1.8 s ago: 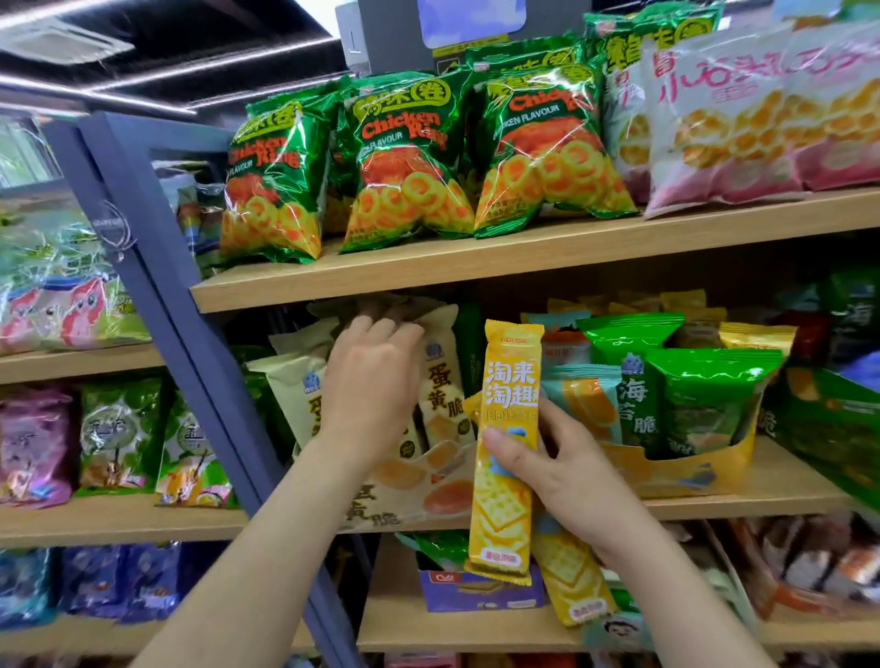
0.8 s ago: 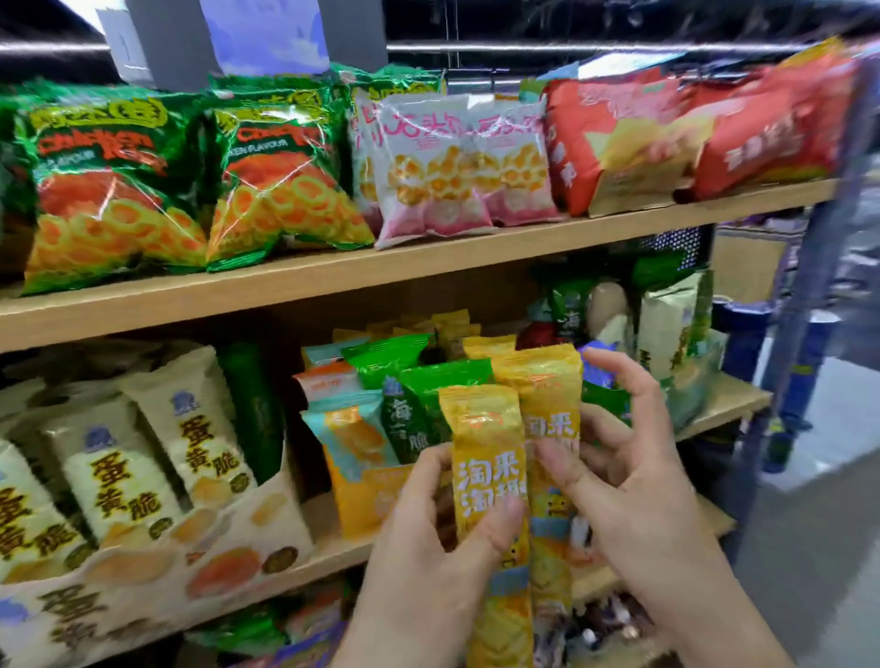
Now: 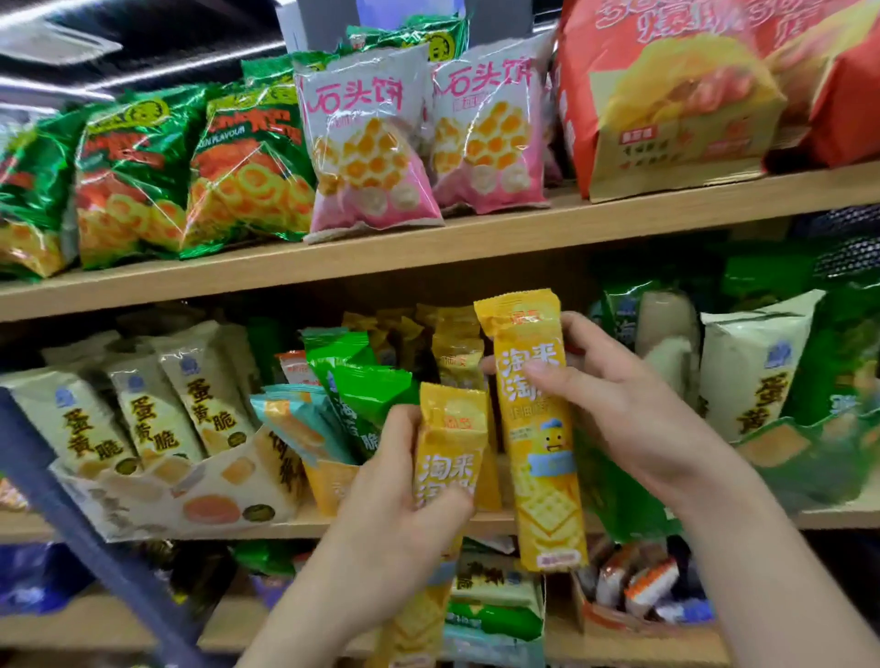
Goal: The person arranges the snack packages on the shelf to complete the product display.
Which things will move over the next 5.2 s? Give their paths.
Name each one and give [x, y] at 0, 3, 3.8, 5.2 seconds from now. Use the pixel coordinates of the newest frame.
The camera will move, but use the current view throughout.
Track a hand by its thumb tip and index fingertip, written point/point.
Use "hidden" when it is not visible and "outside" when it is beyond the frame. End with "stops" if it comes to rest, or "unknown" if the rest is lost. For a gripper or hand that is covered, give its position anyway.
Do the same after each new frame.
yellow wafer pack: [437, 516] [208, 359] [312, 345] [411, 423]
yellow wafer pack: [536, 430] hidden hidden [446, 398]
green seaweed crisp pack: [377, 406] [306, 391] [448, 436] [523, 589]
green seaweed crisp pack: [341, 386] [341, 386] [341, 386] [509, 474]
left hand: [479, 477]/[467, 431] [268, 325]/[209, 262] [336, 361]/[318, 324] [410, 372]/[405, 360]
right hand: [526, 365]/[511, 328] [319, 454]/[383, 263] [355, 457]/[402, 364] [478, 467]/[493, 429]

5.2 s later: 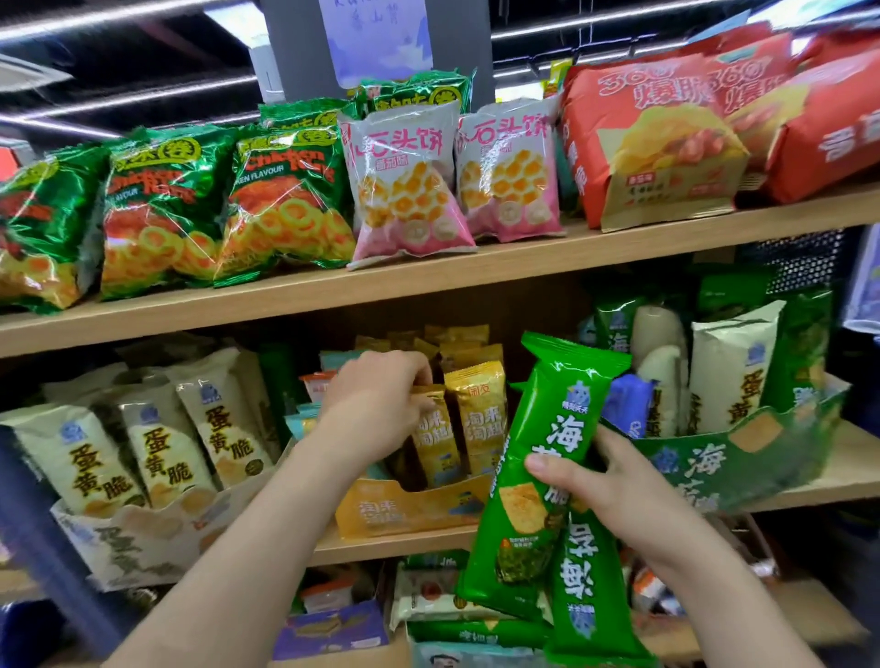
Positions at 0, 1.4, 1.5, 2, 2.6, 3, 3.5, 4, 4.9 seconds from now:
yellow wafer pack: [435, 438] [433, 406] stops
green seaweed crisp pack: [587, 565] [677, 522] [664, 540] [476, 443] [214, 465] [213, 465] [236, 445] [250, 433] [185, 507]
green seaweed crisp pack: [540, 475] [564, 561] [585, 583] [465, 623] [162, 644] [173, 618] [200, 598] [218, 590] outside
green seaweed crisp pack: [279, 386] [279, 386] [279, 386] [279, 386] [279, 386] [279, 386] [276, 407] [89, 393] [150, 626]
cream egg-yolk crisp display box: [165, 537] [165, 537] [165, 537] [165, 537] [161, 546] [146, 561] stops
left hand: [439, 387]/[433, 377] [588, 477]/[538, 445] [612, 509]/[556, 460] [475, 607]/[451, 515] [200, 520]/[197, 504] [153, 420]/[183, 404] [212, 386]/[239, 380] outside [92, 544]/[113, 510]
right hand: [527, 465]/[528, 433] [642, 466]/[626, 458] [628, 469]/[611, 447] [418, 557]/[441, 496] [158, 603]/[205, 498] [175, 585]/[207, 497] [196, 565]/[224, 482] [229, 539]/[246, 472] [152, 626]/[187, 537]

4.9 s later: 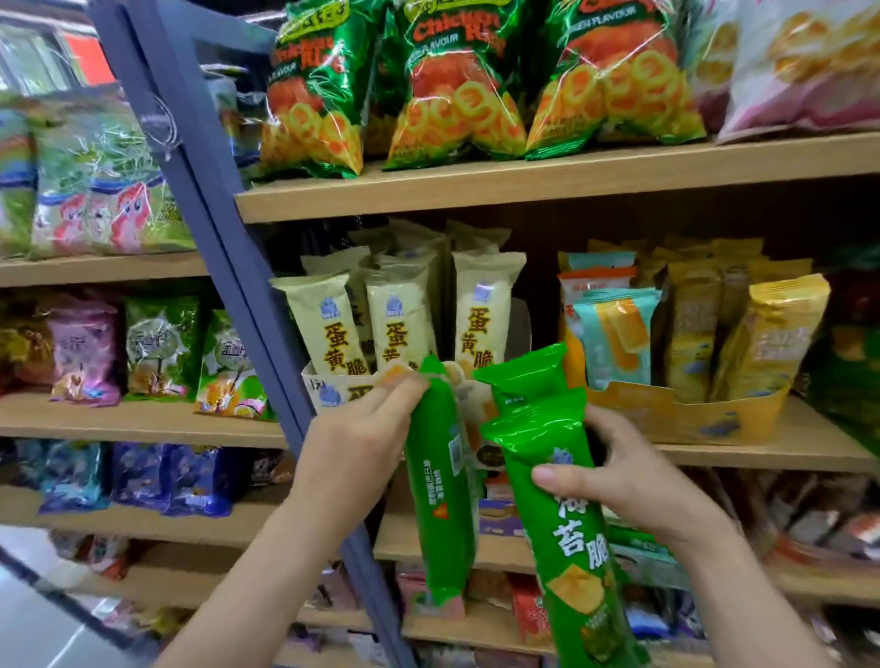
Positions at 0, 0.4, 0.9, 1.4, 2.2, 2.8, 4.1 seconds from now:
green seaweed crisp pack: [528, 380] [519, 352] [554, 383] [827, 402] outside outside outside
green seaweed crisp pack: [567, 530] [509, 482] [547, 540] [820, 605] outside outside outside
green seaweed crisp pack: [443, 482] [448, 449] [465, 496] [659, 510] outside outside outside
left hand: [413, 403]/[427, 376] [419, 392]/[440, 359] [435, 370]/[463, 358] [764, 464]/[712, 410] outside outside outside
right hand: [534, 480]/[517, 409] [478, 417]/[495, 383] [543, 470]/[535, 410] [797, 508]/[827, 395] outside outside outside

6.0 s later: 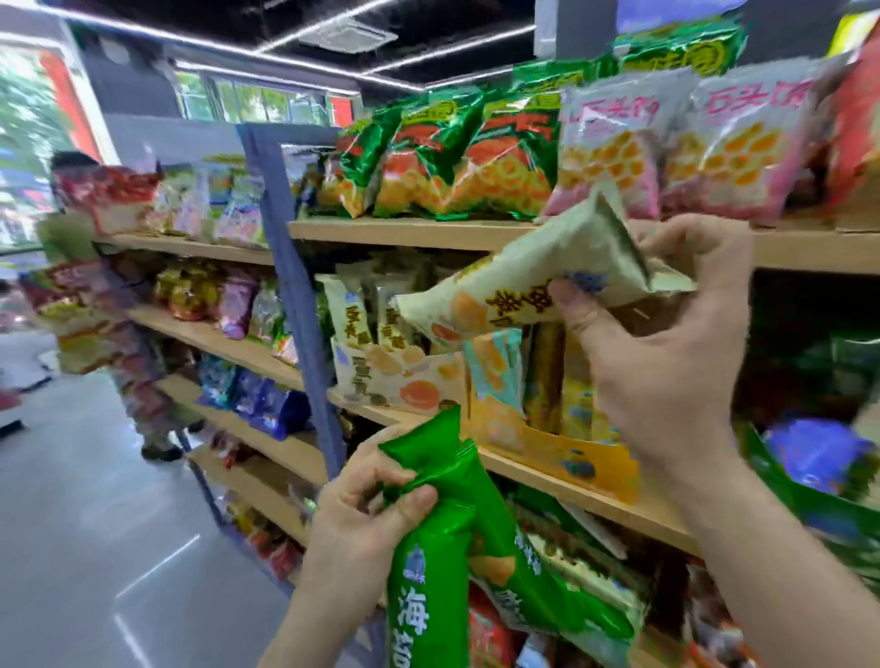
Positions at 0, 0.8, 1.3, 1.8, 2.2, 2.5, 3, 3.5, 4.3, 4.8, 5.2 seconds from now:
green seaweed crisp pack: hidden [383, 455] [533, 526] outside outside outside outside outside outside outside outside
green seaweed crisp pack: hidden [313, 450] [467, 516] [829, 653] outside outside outside outside stops

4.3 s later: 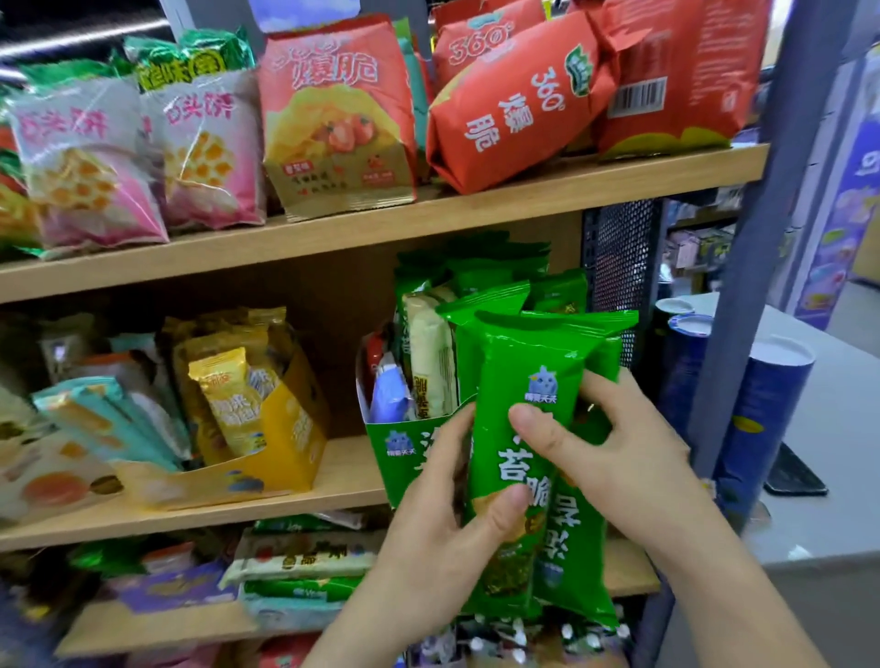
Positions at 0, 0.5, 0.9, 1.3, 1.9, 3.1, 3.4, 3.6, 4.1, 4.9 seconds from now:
green seaweed crisp pack: [577, 489] [587, 432] [577, 422] [575, 417] [403, 413] [201, 302] [325, 354] [325, 335] stops
green seaweed crisp pack: [520, 461] [521, 450] [518, 438] [515, 436] [513, 353] [199, 318] [242, 336] [267, 361] [403, 414] [413, 308]
cream egg-yolk crisp pack: [430, 355] [433, 347] [426, 363] [385, 307] [335, 470] [224, 454] [247, 488] [259, 525] [295, 561] [334, 497]
left hand: [541, 489]/[505, 399] [452, 346]/[436, 305] [421, 401]/[426, 306] [424, 322]/[362, 248] [408, 445]/[364, 371] [237, 492]/[248, 389] [257, 519]/[276, 420] [231, 534]/[308, 431] [306, 566]/[357, 466] [370, 530]/[390, 434]
right hand: [510, 413]/[515, 369] [512, 405]/[516, 375] [507, 400]/[516, 369] [503, 397]/[517, 368] [515, 332]/[541, 306] [415, 313]/[381, 241] [419, 376]/[400, 319] [434, 390]/[390, 338] [364, 406]/[411, 367] [385, 306]/[432, 278]

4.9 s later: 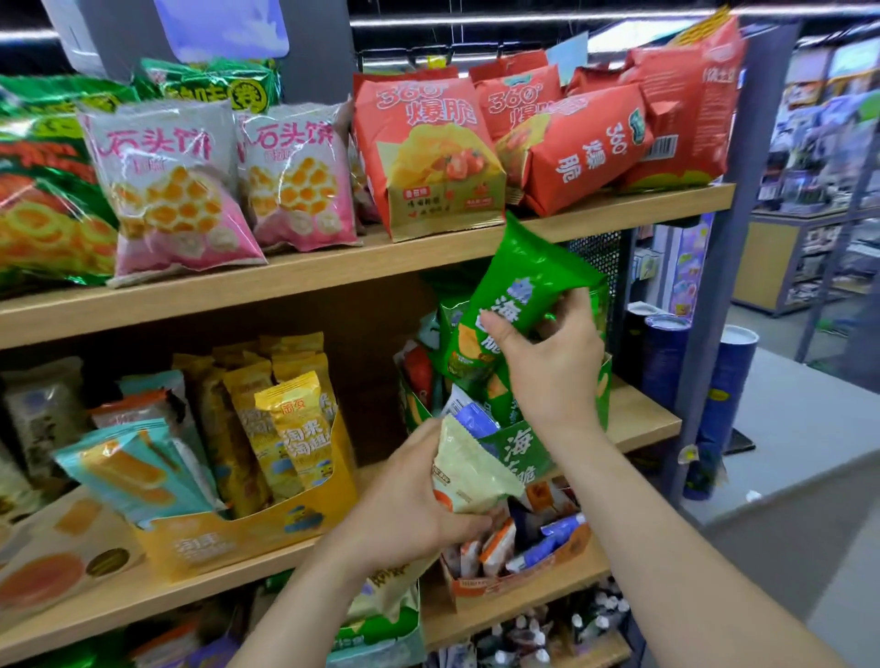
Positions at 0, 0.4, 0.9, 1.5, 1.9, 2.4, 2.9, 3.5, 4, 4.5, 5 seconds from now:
green seaweed crisp pack: [506, 314] [498, 333] [520, 322] [520, 404] [520, 404] [520, 404] hidden hidden hidden hidden hidden
cream egg-yolk crisp pack: [443, 503] [420, 487] [440, 447] [461, 448] [467, 495] [395, 526] [175, 618] outside outside outside outside
cream egg-yolk crisp display box: [55, 558] [55, 558] [55, 558] [55, 558] [55, 558] [55, 558] [55, 558] outside outside stops
left hand: [499, 521]/[492, 431] [485, 492]/[468, 406] [507, 403]/[473, 348] [473, 362]/[455, 345] [455, 392]/[448, 377] [338, 436]/[355, 418] outside outside outside outside outside
right hand: [481, 314]/[528, 286] [484, 332]/[522, 343] [482, 336]/[510, 332] [469, 458]/[501, 396] [576, 454]/[668, 386] [376, 595]/[402, 462] outside/[184, 566] outside outside outside outside

